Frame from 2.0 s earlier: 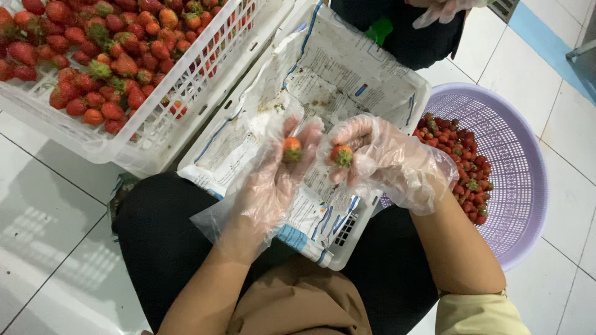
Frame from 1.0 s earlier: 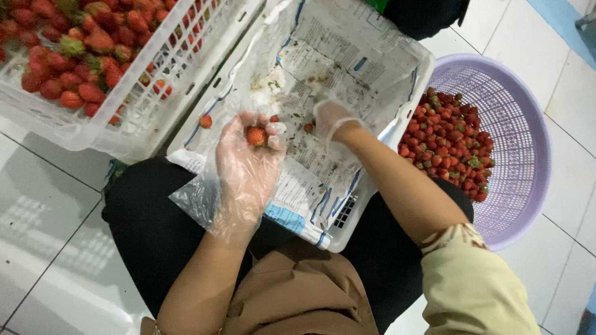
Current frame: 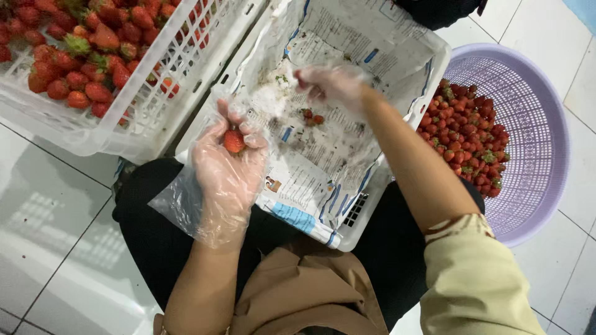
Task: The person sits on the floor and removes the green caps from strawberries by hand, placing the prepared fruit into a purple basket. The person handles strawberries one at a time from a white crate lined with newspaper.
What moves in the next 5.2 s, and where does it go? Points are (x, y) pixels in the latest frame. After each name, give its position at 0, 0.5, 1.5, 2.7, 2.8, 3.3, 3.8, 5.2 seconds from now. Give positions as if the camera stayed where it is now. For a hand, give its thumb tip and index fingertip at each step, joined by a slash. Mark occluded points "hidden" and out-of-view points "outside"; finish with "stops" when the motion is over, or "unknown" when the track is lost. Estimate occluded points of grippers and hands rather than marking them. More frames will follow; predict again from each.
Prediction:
orange-red strawberry: (234, 141) (244, 142) (242, 140) (263, 141) (266, 141) (257, 139) stops
left hand: (222, 120)/(223, 101) (235, 121)/(238, 104) (233, 119)/(236, 105) (254, 118)/(262, 106) (257, 118)/(265, 106) (246, 119)/(250, 109) (245, 123)/(249, 112) (242, 123)/(246, 109)
right hand: (304, 76)/(298, 86) (327, 77)/(316, 82) (333, 81)/(329, 71) (349, 113)/(319, 122) (348, 110)/(322, 121) (305, 92)/(305, 102) (337, 27)/(332, 23) (356, 126)/(341, 133)

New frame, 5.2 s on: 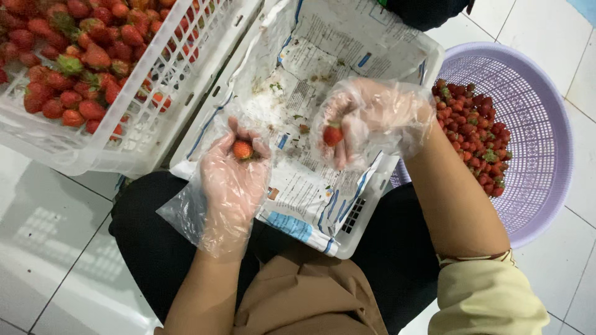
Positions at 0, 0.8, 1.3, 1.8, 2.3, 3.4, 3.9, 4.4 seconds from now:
orange-red strawberry: (242, 150) (260, 146) (250, 145) (247, 139) (309, 140) hidden hidden hidden
red strawberry with leafy cap: (332, 135) (246, 148) (235, 150) (233, 143) (309, 155) hidden hidden hidden
small red strawberry: hidden hidden (307, 102) (291, 15) hidden hidden hidden hidden
left hand: (230, 133)/(233, 118) (241, 131)/(246, 132) (229, 133)/(232, 123) (224, 124)/(229, 113) (274, 124)/(298, 99) (260, 142)/(242, 112) (321, 166)/(316, 121) (281, 176)/(281, 126)
right hand: (339, 132)/(326, 139) (300, 114)/(309, 120) (308, 101)/(298, 104) outside/(306, 10) (329, 105)/(297, 102) (342, 157)/(378, 100) (299, 211)/(298, 172) (284, 196)/(304, 128)

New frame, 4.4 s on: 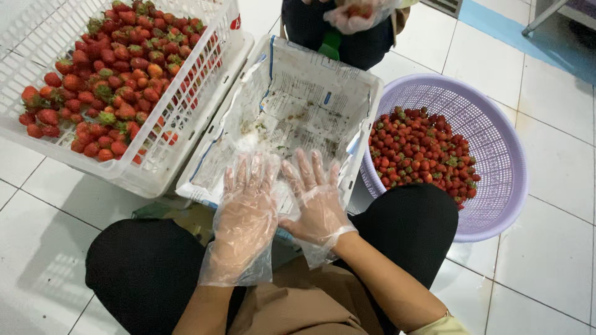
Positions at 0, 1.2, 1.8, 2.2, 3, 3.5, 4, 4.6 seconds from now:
left hand: (272, 202)/(267, 161) (305, 227)/(309, 222) (313, 235)/(316, 227) (317, 235)/(319, 216) (331, 256)/(337, 214) (282, 189)/(267, 149) (275, 182)/(259, 142) (269, 179)/(254, 145)
right hand: (278, 220)/(287, 161) (291, 205)/(296, 158) (279, 202)/(288, 152) (277, 198)/(299, 142) (295, 178)/(308, 136) (295, 187)/(295, 151) (293, 182)/(287, 162) (287, 194)/(287, 194)

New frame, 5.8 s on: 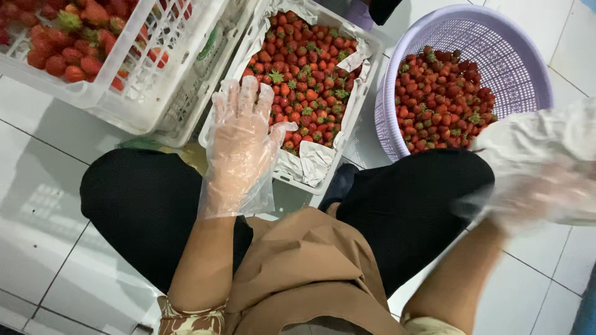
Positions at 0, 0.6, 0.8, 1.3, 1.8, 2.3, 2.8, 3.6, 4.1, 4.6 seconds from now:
white paper cover sheet with handwriting: (545, 154) (515, 197) stops
white paper crate liner: (312, 163) (327, 159) (320, 160) (317, 172) (314, 178) (323, 176) (319, 167) stops
left hand: (283, 126)/(265, 85) (278, 124)/(265, 90) (279, 128)/(268, 97) (278, 132)/(267, 102) (276, 138)/(264, 110) (283, 114)/(283, 85) (285, 121)/(290, 90) (292, 114)/(297, 82) (288, 109)/(291, 77) (258, 87)/(259, 57)
right hand: (561, 131)/(559, 116) (295, 165)/(299, 161) (290, 186)/(281, 169) (308, 189)/(317, 166) (307, 189)/(314, 178) (242, 167)/(242, 157) (271, 114)/(287, 89) (269, 142)/(278, 106) (271, 133)/(286, 105) (275, 138)/(288, 101)

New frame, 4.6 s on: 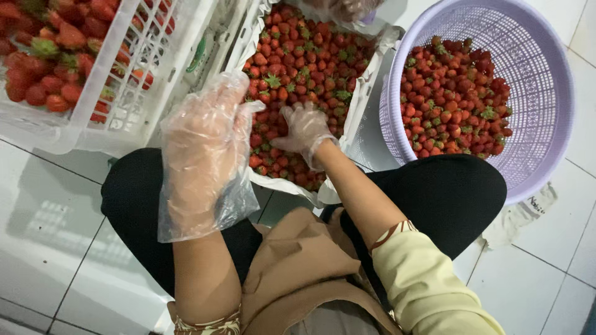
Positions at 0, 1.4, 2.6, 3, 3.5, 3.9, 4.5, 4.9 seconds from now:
handful of strawberries: hidden (314, 125) (283, 131) (282, 131) (282, 129) (295, 130) (291, 134) (293, 135)
left hand: (250, 110)/(248, 78) (278, 102)/(296, 84) (249, 107)/(257, 97) (246, 104)/(258, 88) (250, 105)/(262, 82) (268, 104)/(286, 77) (268, 107)/(283, 81) (270, 108)/(289, 82)
right hand: (275, 145)/(287, 106) (335, 101)/(322, 100) (310, 140)/(312, 125) (343, 98)/(329, 90) (348, 96)/(332, 70) (303, 134)/(305, 119) (341, 118)/(325, 109) (341, 93)/(334, 101)

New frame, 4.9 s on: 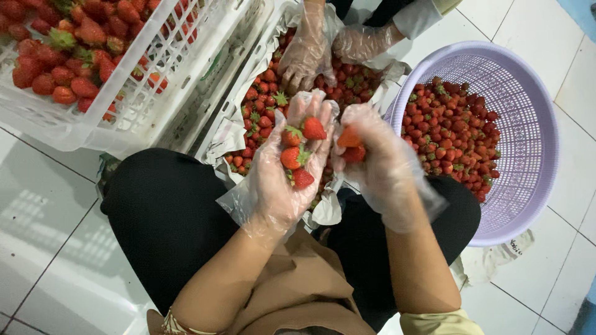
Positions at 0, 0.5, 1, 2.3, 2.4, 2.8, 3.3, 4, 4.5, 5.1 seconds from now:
handful of strawberries: (300, 152) (306, 151) (321, 142) hidden hidden hidden hidden hidden hidden hidden
handful of strawberries: hidden hidden hidden hidden hidden hidden hidden (324, 130) (285, 142) (289, 144)
left hand: (281, 123)/(302, 102) (277, 121)/(304, 99) (267, 138)/(302, 97) (173, 110)/(207, 70) (177, 107)/(208, 71) (187, 105)/(215, 75) (194, 103)/(219, 74) (257, 123)/(273, 105) (270, 114)/(296, 102) (260, 125)/(274, 106)
right hand: (353, 120)/(343, 126) (340, 122)/(326, 115) (334, 120)/(317, 126) (266, 179)/(275, 149) (265, 179)/(275, 148) (262, 179)/(274, 149) (268, 183)/(275, 156) (340, 102)/(323, 108) (279, 137)/(275, 127) (358, 113)/(350, 109)

